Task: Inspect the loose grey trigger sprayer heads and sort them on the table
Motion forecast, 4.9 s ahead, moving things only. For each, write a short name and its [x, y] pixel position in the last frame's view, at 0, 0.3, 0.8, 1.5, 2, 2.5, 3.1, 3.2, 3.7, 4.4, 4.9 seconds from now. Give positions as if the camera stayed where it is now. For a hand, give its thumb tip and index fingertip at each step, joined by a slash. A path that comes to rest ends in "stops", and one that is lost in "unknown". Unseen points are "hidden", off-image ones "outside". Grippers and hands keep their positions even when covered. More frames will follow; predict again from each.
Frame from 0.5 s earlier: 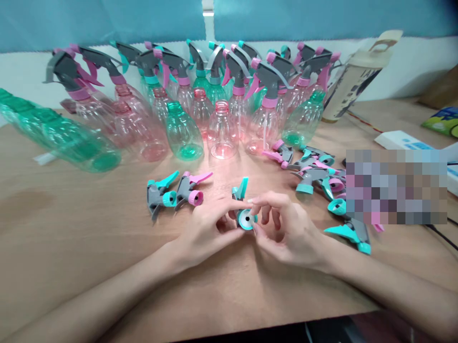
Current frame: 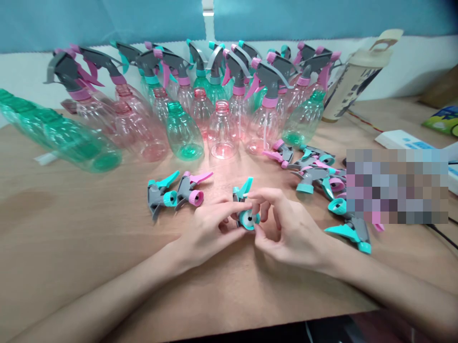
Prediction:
grey and teal trigger sprayer head: [243, 205] [240, 207] [240, 206] [240, 206] [239, 203] [238, 203] [239, 206] [238, 206] [234, 211] [168, 237] [180, 212]
left hand: [245, 227]/[251, 211] [249, 230]/[249, 214] [248, 230]/[238, 223] [246, 226]/[230, 224] [246, 225]/[231, 227] [249, 226]/[227, 230] [248, 225]/[234, 223] [249, 226]/[236, 221] [245, 234]/[245, 212] [157, 273]/[179, 256] [177, 244]/[204, 230]
right hand: [263, 228]/[249, 200] [262, 222]/[249, 191] [260, 224]/[254, 190] [260, 222]/[255, 190] [261, 221]/[252, 188] [258, 220]/[248, 206] [256, 225]/[251, 219] [257, 224]/[252, 219] [254, 232]/[246, 237] [232, 248]/[223, 247] [322, 238]/[316, 216]

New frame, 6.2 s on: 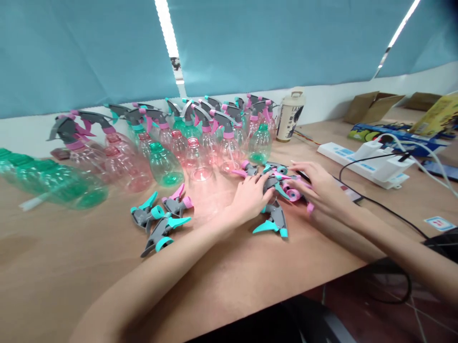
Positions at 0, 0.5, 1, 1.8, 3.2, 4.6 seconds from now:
grey and teal trigger sprayer head: [276, 222] [276, 222] [276, 222] [270, 230] [224, 268] [182, 244]
grey and pink trigger sprayer head: [248, 171] [242, 177] [233, 187] [224, 191] [224, 191] [230, 200]
grey and teal trigger sprayer head: [266, 194] [260, 201] [255, 205] stops
grey and pink trigger sprayer head: [304, 195] [298, 182] [291, 189] [277, 190] [267, 204] [267, 204]
left hand: [274, 188]/[271, 175] [259, 191]/[254, 179] [247, 210]/[245, 195] [259, 233]/[251, 204] [224, 262]/[235, 247] [216, 258]/[211, 230]
right hand: [286, 184]/[286, 170] [261, 195]/[256, 182] [278, 222]/[280, 183] [268, 251]/[262, 195] [243, 276]/[225, 270] [231, 213]/[224, 201]

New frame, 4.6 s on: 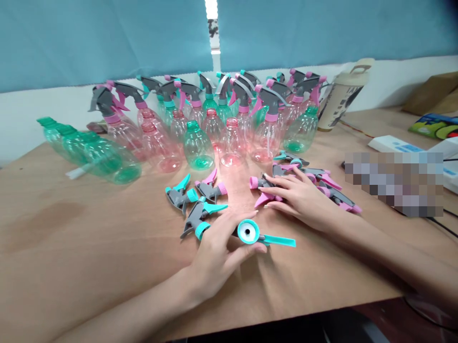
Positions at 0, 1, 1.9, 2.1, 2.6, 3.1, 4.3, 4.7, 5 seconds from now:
grey and teal trigger sprayer head: [250, 234] [248, 232] [248, 232] [241, 225] [237, 225] [238, 225] [248, 243] [247, 235] [243, 231]
grey and pink trigger sprayer head: [266, 188] hidden hidden [283, 185] stops
white ring gasket: [248, 232] [245, 229] [247, 230] [240, 222] [235, 222] hidden hidden [254, 206] [243, 226]
left hand: [265, 249]/[257, 218] [254, 238]/[253, 214] [257, 241]/[254, 217] [251, 232]/[249, 210] [248, 231]/[246, 212] [249, 231]/[245, 203] [262, 247]/[252, 237] [259, 244]/[255, 224] [258, 242]/[251, 228]
right hand: [269, 202]/[260, 189] [237, 196]/[236, 186] [255, 217]/[255, 221] [253, 221]/[248, 226] [245, 222]/[245, 235] unknown

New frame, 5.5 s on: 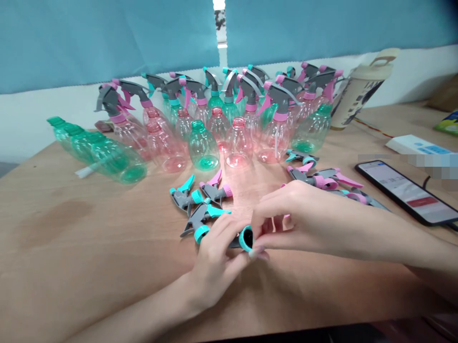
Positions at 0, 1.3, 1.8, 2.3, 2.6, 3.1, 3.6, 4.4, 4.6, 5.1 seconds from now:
grey and teal trigger sprayer head: [245, 239] [251, 243] [249, 243] [247, 241] [247, 241] [247, 240] [251, 241] [251, 246] [240, 226] [242, 233]
left hand: [262, 249]/[260, 234] [266, 256]/[261, 237] [265, 255]/[259, 226] [259, 248]/[257, 226] [261, 246]/[258, 231] [256, 243]/[253, 239] [262, 249]/[258, 243] [263, 248]/[255, 248] [251, 233]/[252, 223] [261, 242]/[254, 226]
right hand: [259, 250]/[264, 251] [265, 227]/[264, 236] [266, 237]/[250, 234] [262, 239]/[239, 227] [258, 237]/[252, 230] [258, 240]/[258, 244] [264, 240]/[270, 242] [257, 240]/[262, 252] [249, 224]/[252, 234] [245, 234]/[237, 239]

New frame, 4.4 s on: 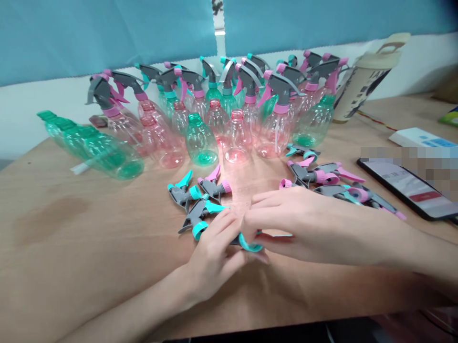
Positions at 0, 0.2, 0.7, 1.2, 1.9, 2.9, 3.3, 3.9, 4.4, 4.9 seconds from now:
grey and teal trigger sprayer head: [249, 242] [239, 223] [240, 229] [182, 197] [188, 181] stops
grey and pink trigger sprayer head: [289, 185] [289, 185] [289, 185] [289, 185] [307, 206] [264, 221] [259, 232] [255, 228] [256, 231] [261, 236]
white ring gasket: hidden hidden hidden [178, 196] [188, 177] stops
left hand: [261, 244]/[253, 244] [249, 229]/[250, 220] [259, 239]/[253, 222] [192, 205]/[184, 185] [241, 239]/[246, 229] [264, 227]/[266, 203] [272, 234]/[268, 214] [266, 226]/[263, 208] [272, 234]/[263, 217] [279, 239]/[268, 225]
right hand: [255, 237]/[261, 249] [247, 221]/[250, 231] [242, 231]/[235, 236] [255, 239]/[249, 235] [329, 224]/[318, 212] [275, 228]/[269, 210] [276, 222]/[278, 216] [275, 235]/[266, 222] [267, 256]/[251, 219] [271, 264]/[257, 221]

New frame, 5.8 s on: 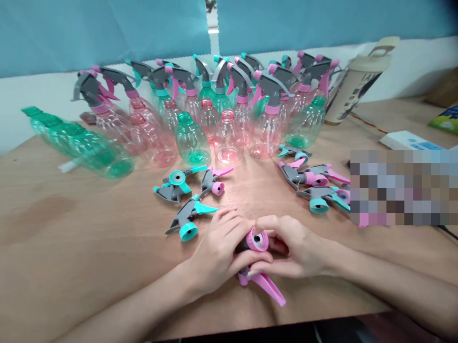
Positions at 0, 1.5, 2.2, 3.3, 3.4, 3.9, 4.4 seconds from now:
grey and pink trigger sprayer head: [253, 250] [242, 236] [241, 233] [238, 230] stops
white ring gasket: [258, 239] [263, 262] [260, 212] [239, 225] [237, 223] [237, 224] hidden
left hand: [273, 258]/[257, 240] [259, 241]/[252, 216] [255, 240]/[253, 215] [251, 234]/[233, 206] [249, 232]/[229, 199] [250, 232]/[227, 196] [245, 231]/[228, 199]
right hand: [255, 278]/[255, 246] [267, 274]/[265, 254] [267, 214]/[260, 207] [253, 213]/[238, 216] [254, 211]/[238, 214] [249, 214]/[237, 216] [242, 218]/[223, 211]

